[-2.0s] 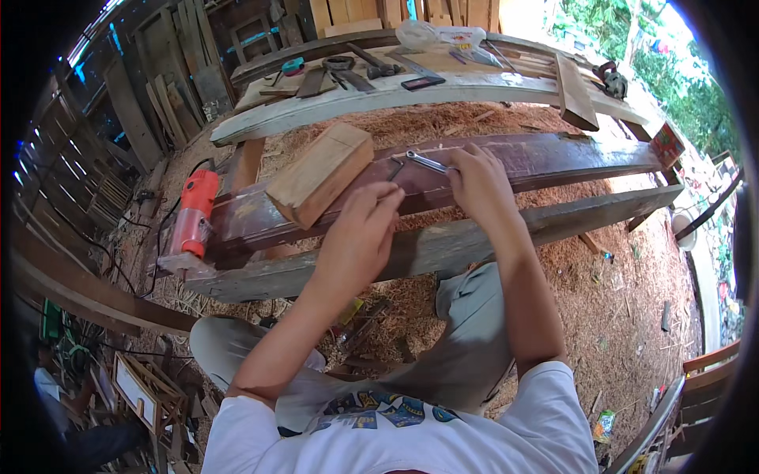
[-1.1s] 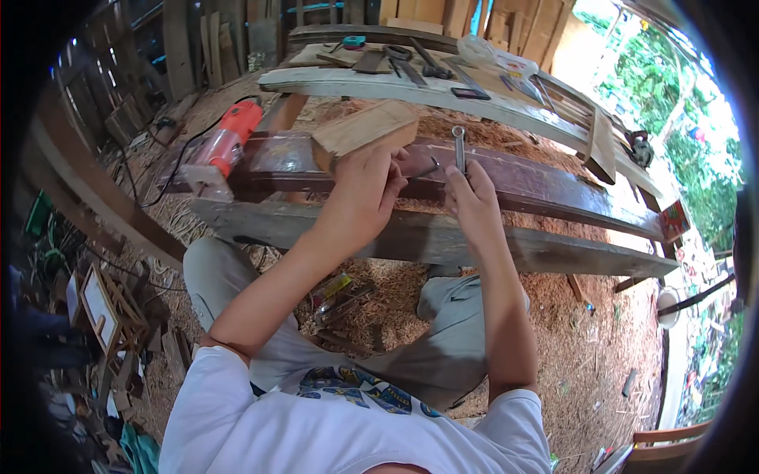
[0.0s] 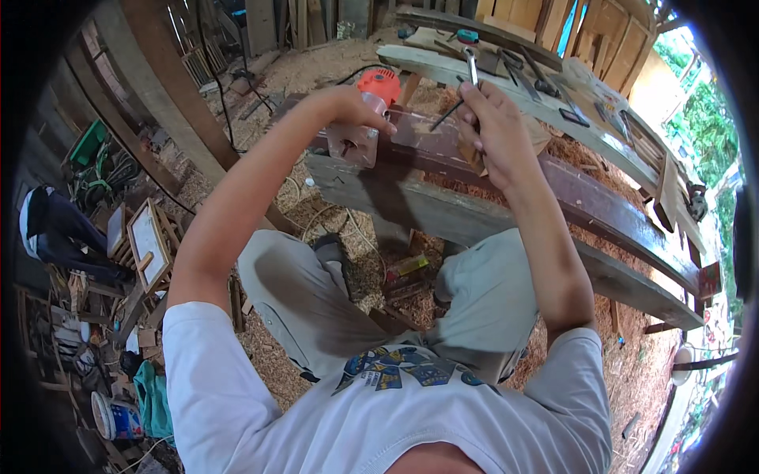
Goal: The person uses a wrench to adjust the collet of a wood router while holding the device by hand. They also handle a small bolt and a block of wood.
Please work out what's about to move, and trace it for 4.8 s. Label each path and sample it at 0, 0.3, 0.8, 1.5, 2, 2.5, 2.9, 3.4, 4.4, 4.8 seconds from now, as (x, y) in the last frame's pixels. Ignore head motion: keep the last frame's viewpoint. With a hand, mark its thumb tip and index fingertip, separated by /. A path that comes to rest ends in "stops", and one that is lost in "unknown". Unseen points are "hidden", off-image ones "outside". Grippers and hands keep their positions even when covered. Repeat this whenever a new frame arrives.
orange trim router with clear base: (369, 109) (362, 107) (415, 114) (417, 117) (417, 115) (411, 112) (410, 114) (418, 122) (411, 114) (411, 114)
silver combination wrench: (474, 78) (503, 87) (537, 117) (540, 130) (512, 136) (504, 139) (510, 142) (532, 147) (511, 152) (503, 113)
black L-shaped hex key: (448, 114) (473, 117) (508, 143) (509, 161) (484, 163) (476, 165) (480, 168) (500, 166) (461, 156) (373, 83)
left hand: (385, 130)/(354, 115) (374, 121)/(345, 116) (420, 123)/(396, 105) (403, 109)/(393, 95) (403, 117)/(413, 99) (387, 118)/(407, 93) (385, 120)/(405, 94) (398, 138)/(414, 109) (437, 170)/(445, 147) (363, 97)/(373, 80)
right hand: (461, 84)/(466, 100) (493, 90)/(490, 104) (529, 120)/(518, 126) (535, 136)/(523, 144) (506, 138)/(499, 150) (499, 142)/(493, 155) (505, 145)/(496, 155) (528, 150)/(519, 156) (490, 148)/(481, 146) (485, 113)/(473, 102)

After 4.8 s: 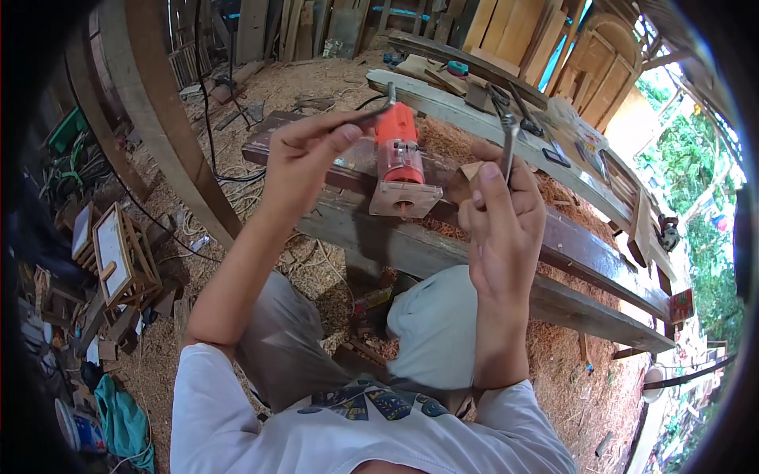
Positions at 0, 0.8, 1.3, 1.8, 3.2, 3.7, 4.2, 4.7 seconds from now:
silver combination wrench: (506, 164) (515, 181) (469, 156) (460, 148) (476, 178) (458, 191) (451, 194) (444, 194)
black L-shaped hex key: (365, 115) (378, 101) (382, 90) (381, 109) (394, 106) (389, 103) (388, 101) (376, 104)
left hand: (352, 129)/(365, 110) (386, 93)/(382, 105) (386, 87)/(383, 105) (387, 112)/(374, 124) (403, 117)/(400, 105) (393, 105)/(395, 117) (388, 102)/(401, 119) (378, 105)/(383, 122)
right hand: (489, 163)/(474, 148) (522, 168)/(493, 153) (474, 150)/(453, 137) (463, 145)/(451, 134) (461, 163)/(459, 151) (435, 192)/(436, 167) (428, 192)/(429, 168) (423, 192)/(428, 168)

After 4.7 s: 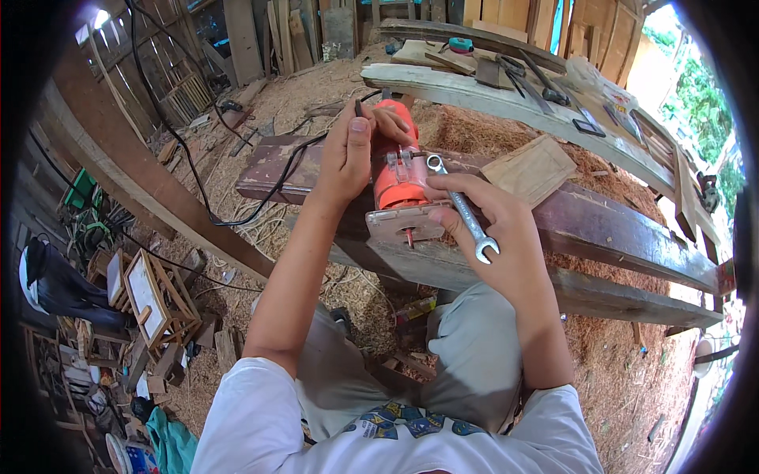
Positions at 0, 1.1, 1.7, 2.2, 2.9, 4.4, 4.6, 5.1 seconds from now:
silver combination wrench: (463, 209) (470, 158) (462, 132) (443, 121) (418, 148) hidden hidden hidden
black L-shaped hex key: (358, 109) (365, 109) (381, 107) (386, 109) (381, 112) (377, 109) (375, 107) (371, 107)
left hand: (359, 111)/(374, 129) (372, 113)/(387, 128) (386, 117)/(395, 120) (389, 118)/(392, 125) (386, 122)/(390, 111) (385, 116)/(395, 122) (380, 112)/(389, 125) (378, 115)/(390, 124)
right hand: (436, 211)/(438, 179) (476, 157)/(479, 156) (470, 135)/(456, 119) (452, 125)/(445, 112) (440, 122)/(433, 116) (433, 158)/(434, 154) (444, 182)/(443, 173) (459, 182)/(442, 156)

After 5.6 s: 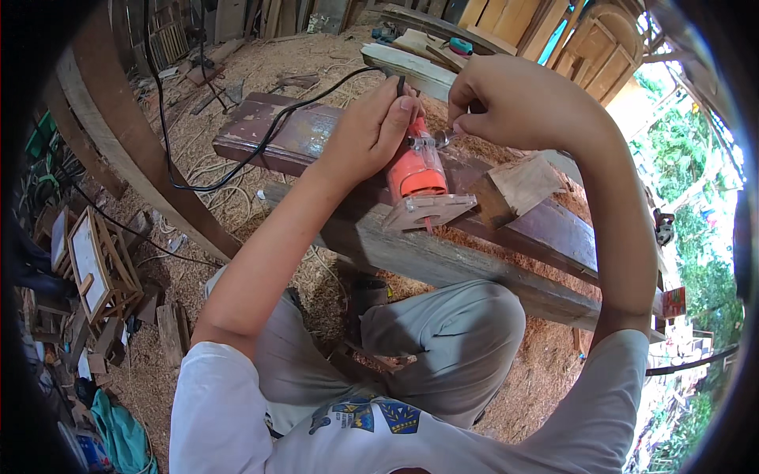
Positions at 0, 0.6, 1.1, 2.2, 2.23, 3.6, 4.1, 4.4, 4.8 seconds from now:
right hand: (470, 117)/(474, 112) (461, 116)/(468, 105) (448, 178)/(446, 157) (456, 107)/(470, 97) (456, 108)/(470, 98) (465, 111)/(473, 108) (448, 103)/(459, 93) (441, 166)/(430, 135) (469, 164)/(465, 146)

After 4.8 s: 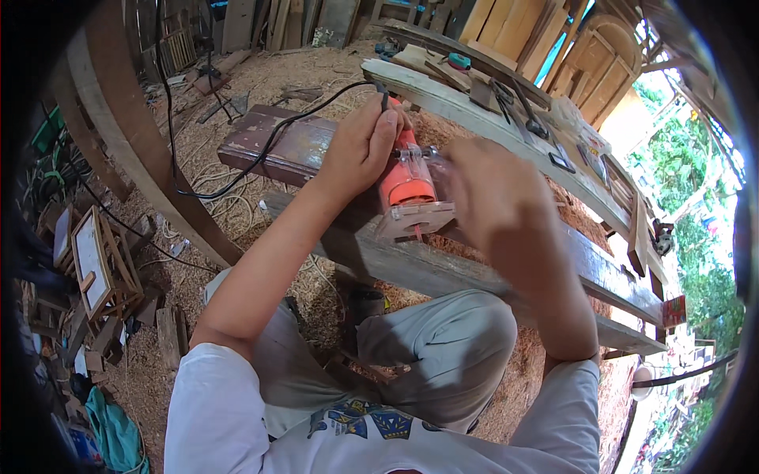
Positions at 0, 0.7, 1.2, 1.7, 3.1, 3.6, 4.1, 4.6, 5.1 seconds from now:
silver combination wrench: (431, 139) (435, 138) (434, 138) hidden (506, 208) (510, 245) (573, 254) (564, 247) (568, 254)
black L-shaped hex key: (385, 102) (385, 103) (385, 102) (384, 105) (393, 99) (353, 155) (561, 242) (556, 239) (553, 237)
left hand: (388, 111)/(393, 119) (393, 108)/(393, 127) (392, 107)/(393, 125) (391, 112)/(397, 118) (395, 107)/(397, 119) (321, 140)/(324, 131) (537, 260)/(552, 241) (541, 238)/(555, 220) (547, 272)/(564, 255)
right hand: (455, 172)/(452, 156) (450, 114)/(465, 112) (450, 111)/(463, 108) (434, 125)/(444, 122) (511, 219)/(511, 213) (518, 259)/(515, 252) (585, 273)/(585, 257) (570, 262)/(572, 248) (568, 262)/(577, 247)

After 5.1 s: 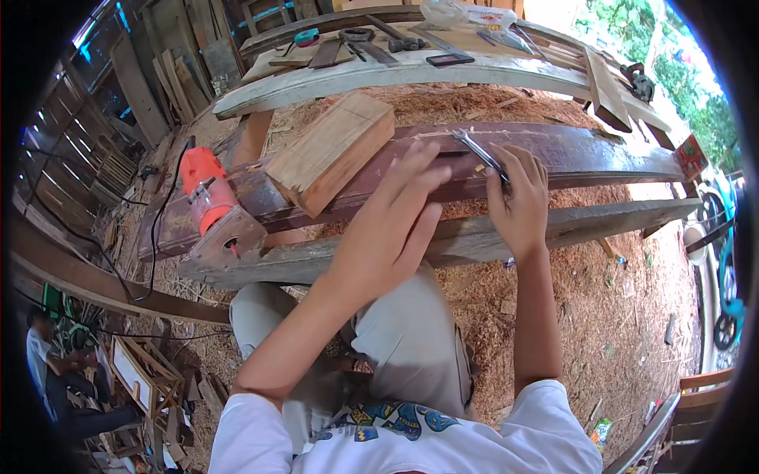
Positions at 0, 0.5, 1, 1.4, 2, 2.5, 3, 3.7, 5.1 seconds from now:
orange trim router with clear base: (210, 201) (210, 201) (222, 190) (229, 188) (222, 203) (219, 203) (216, 204) (219, 207) (227, 208)
left hand: (425, 205)/(442, 169) (118, 238)/(126, 209) (197, 158)/(194, 142) (213, 135)/(208, 123) (210, 149)/(217, 136) (208, 148)/(218, 138) (209, 147)/(219, 137) (212, 149)/(221, 142) (217, 144)/(224, 137)
right hand: (491, 167)/(491, 143) (368, 203)/(355, 176) (242, 264)/(235, 195) (252, 207)/(247, 195) (256, 210)/(240, 216) (221, 210)/(220, 230) (210, 230)/(216, 248) (214, 233)/(220, 250) (219, 236)/(229, 258)

